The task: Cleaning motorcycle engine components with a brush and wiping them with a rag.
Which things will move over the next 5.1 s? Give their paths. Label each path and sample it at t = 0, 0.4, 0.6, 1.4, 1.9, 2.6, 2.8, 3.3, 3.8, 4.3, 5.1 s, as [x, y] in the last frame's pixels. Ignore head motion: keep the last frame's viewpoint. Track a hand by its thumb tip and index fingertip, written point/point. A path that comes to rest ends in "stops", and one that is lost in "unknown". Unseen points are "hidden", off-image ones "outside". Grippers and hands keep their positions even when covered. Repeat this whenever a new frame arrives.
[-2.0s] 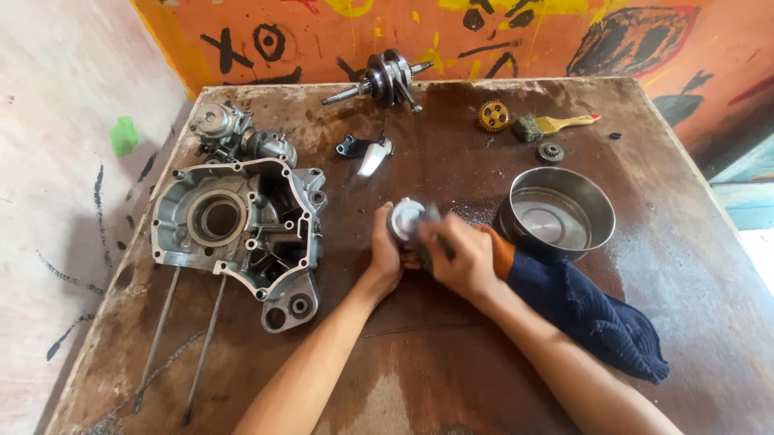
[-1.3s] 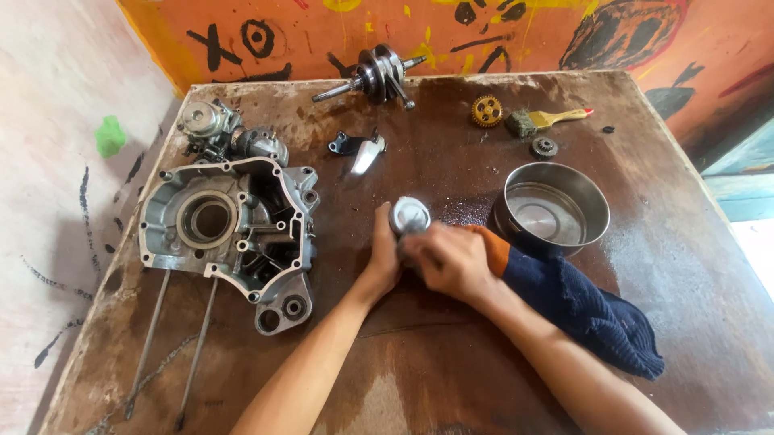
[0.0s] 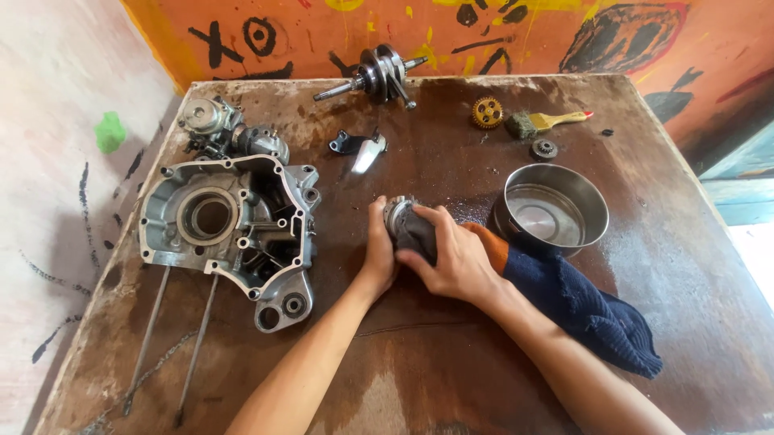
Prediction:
left hand: [379, 197]/[412, 207] [383, 198]/[416, 215] [383, 198]/[414, 216] [384, 203]/[412, 216] [386, 201]/[407, 217] [398, 200]/[409, 200] [400, 203]/[414, 198] [385, 205]/[396, 202] [386, 189]/[415, 199] [381, 192]/[407, 197] [392, 198]/[405, 200]
right hand: [405, 258]/[424, 206] [418, 232]/[423, 209] [420, 234]/[429, 210] [408, 257]/[416, 227] [405, 257]/[407, 230] [407, 254]/[412, 229] [412, 240]/[418, 214] [407, 253]/[414, 226] [407, 248]/[415, 221] [403, 246]/[410, 221] [423, 217]/[436, 200]

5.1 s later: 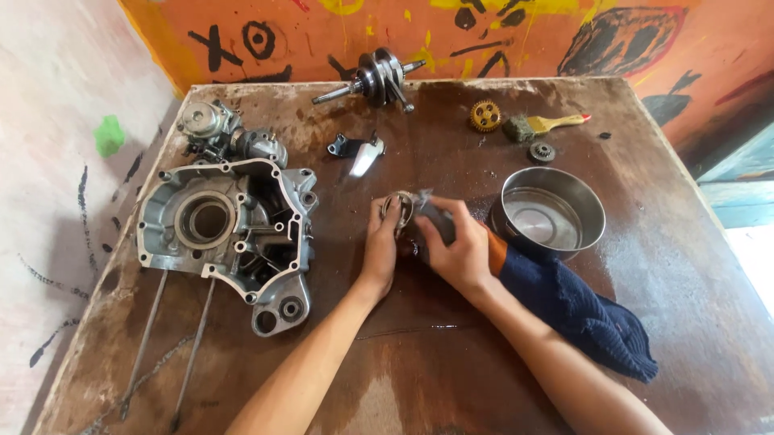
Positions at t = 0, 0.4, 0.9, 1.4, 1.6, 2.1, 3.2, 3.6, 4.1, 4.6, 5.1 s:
left hand: [390, 201]/[403, 203] [383, 200]/[398, 208] [390, 199]/[406, 209] [382, 201]/[412, 204] [390, 202]/[409, 209] [383, 197]/[411, 191] [390, 202]/[396, 204] [395, 204]/[409, 189] [379, 195]/[414, 188] [388, 198]/[418, 206] [395, 205]/[409, 207]
right hand: [421, 220]/[434, 202] [402, 251]/[412, 234] [405, 249]/[415, 227] [402, 253]/[407, 237] [411, 237]/[420, 217] [419, 223]/[431, 205] [419, 221]/[435, 203] [403, 248]/[414, 227] [403, 255]/[412, 232] [404, 245]/[417, 221] [417, 228]/[431, 206]

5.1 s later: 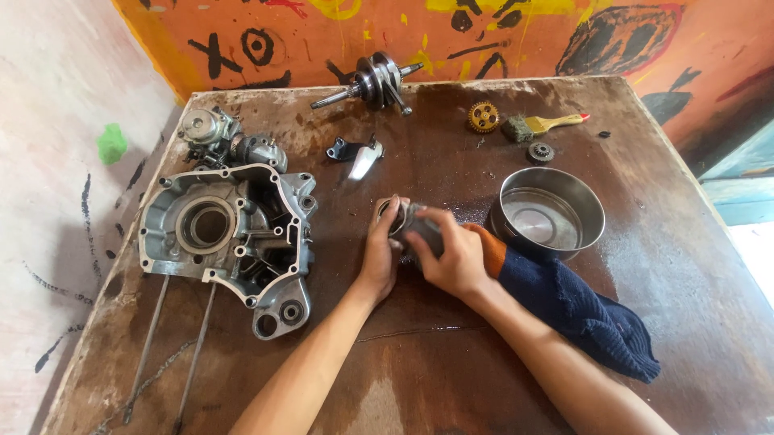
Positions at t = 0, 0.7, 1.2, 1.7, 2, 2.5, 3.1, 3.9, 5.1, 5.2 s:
silver metal piston: [398, 215] [401, 208] [402, 204] [398, 210] [401, 212] [409, 209] [431, 195] [420, 190] [453, 158] [457, 154]
grey, orange and navy rag: [526, 273] [526, 272] [527, 270] [525, 271] [524, 267] [526, 270] [535, 294] [494, 343] [482, 353] [479, 347]
small grey steel gear: [541, 152] [541, 152] [541, 152] [541, 152] [541, 152] [541, 152] [541, 152] [541, 152] [452, 189] [433, 178]
left hand: [392, 205]/[406, 207] [387, 203]/[411, 194] [388, 199]/[401, 200] [375, 199]/[407, 190] [376, 199]/[415, 199] [379, 196]/[420, 194] [429, 181]/[420, 190] [434, 180]/[420, 178] [471, 208]/[471, 163] [454, 186]/[449, 160]
right hand: [414, 227]/[428, 205] [404, 245]/[414, 221] [405, 238]/[417, 218] [408, 237]/[418, 218] [426, 219]/[434, 204] [426, 225]/[433, 209] [486, 229]/[490, 204] [373, 378]/[359, 351] [398, 313]/[399, 287] [399, 304]/[399, 280]

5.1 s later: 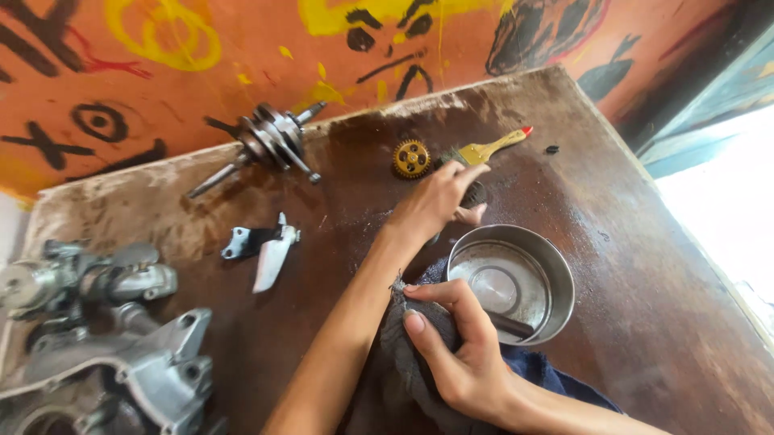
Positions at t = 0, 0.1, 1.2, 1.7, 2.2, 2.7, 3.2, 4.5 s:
grey, orange and navy rag: [502, 369] [498, 361] [523, 300] [546, 279] stops
small grey steel gear: [472, 193] [454, 182] [412, 226] [413, 234] [403, 229] [411, 229] [413, 231] [424, 226]
left hand: [486, 212]/[487, 165] [469, 189]/[464, 161] [416, 214]/[427, 221] [400, 218]/[423, 226] [393, 217]/[413, 220] [399, 212]/[415, 219] [398, 215]/[416, 219] [403, 217]/[417, 213]
right hand: [413, 323]/[413, 296] [413, 313]/[413, 288] [438, 212]/[450, 193] [427, 227]/[435, 210] [417, 237]/[439, 202] [425, 237]/[430, 222] [425, 232]/[432, 217] [420, 244]/[422, 226]

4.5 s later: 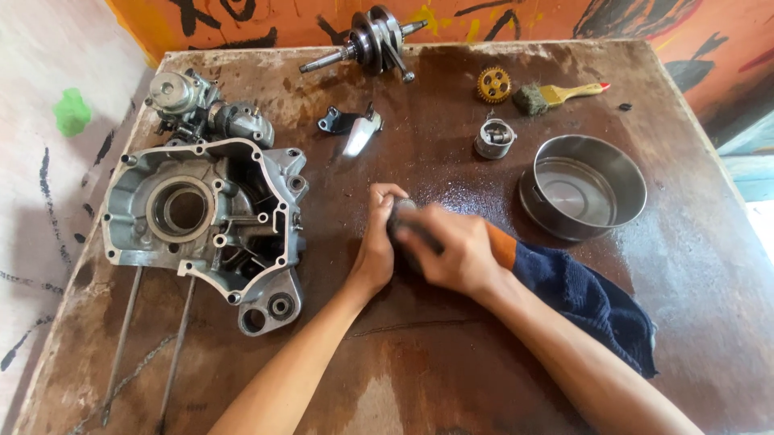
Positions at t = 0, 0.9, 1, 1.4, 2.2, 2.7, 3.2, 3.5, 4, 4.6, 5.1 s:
small grey steel gear: [400, 216] [386, 214] [387, 218] [389, 208] [394, 209] [396, 220] [396, 220] [396, 215] [408, 199] [399, 204] [397, 195]
left hand: [385, 203]/[400, 199] [364, 197]/[392, 199] [363, 197]/[392, 201] [368, 195]/[403, 187] [372, 195]/[405, 189] [369, 197]/[404, 203] [368, 194]/[400, 203] [374, 203]/[403, 194] [390, 199]/[412, 176] [376, 192]/[407, 189] [399, 199]/[397, 177]
right hand: [402, 234]/[403, 214] [404, 229]/[408, 212] [396, 258]/[395, 238] [407, 226]/[410, 207] [405, 226]/[412, 209] [400, 244]/[405, 229] [396, 258]/[395, 242] [397, 249]/[400, 234] [401, 235]/[411, 214] [407, 227]/[430, 192] [410, 223]/[431, 188]

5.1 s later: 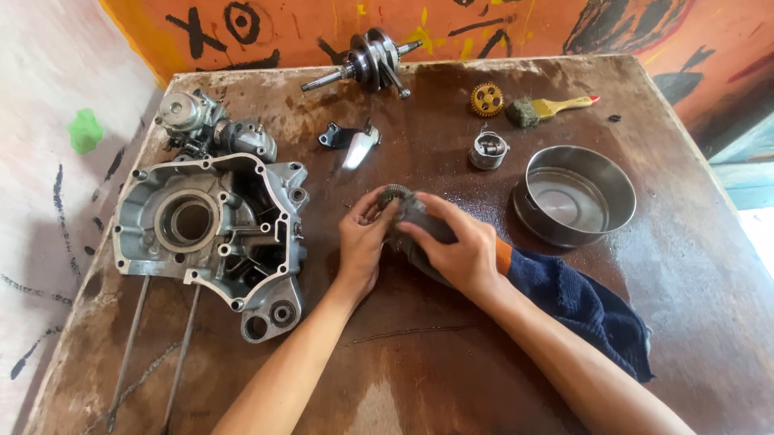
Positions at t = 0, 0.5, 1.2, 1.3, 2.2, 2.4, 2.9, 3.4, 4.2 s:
left hand: [395, 204]/[393, 184] [388, 203]/[391, 197] [387, 202]/[408, 185] [389, 200]/[410, 186] [386, 198]/[411, 198] [387, 199]/[410, 194] [396, 205]/[408, 179] [380, 198]/[411, 185] [380, 198]/[412, 185]
right hand: [405, 226]/[424, 192] [411, 212]/[419, 196] [402, 227]/[409, 210] [414, 208]/[423, 195] [412, 210]/[420, 198] [416, 206]/[421, 195] [425, 200]/[426, 187] [408, 224]/[414, 202] [407, 222]/[413, 205]

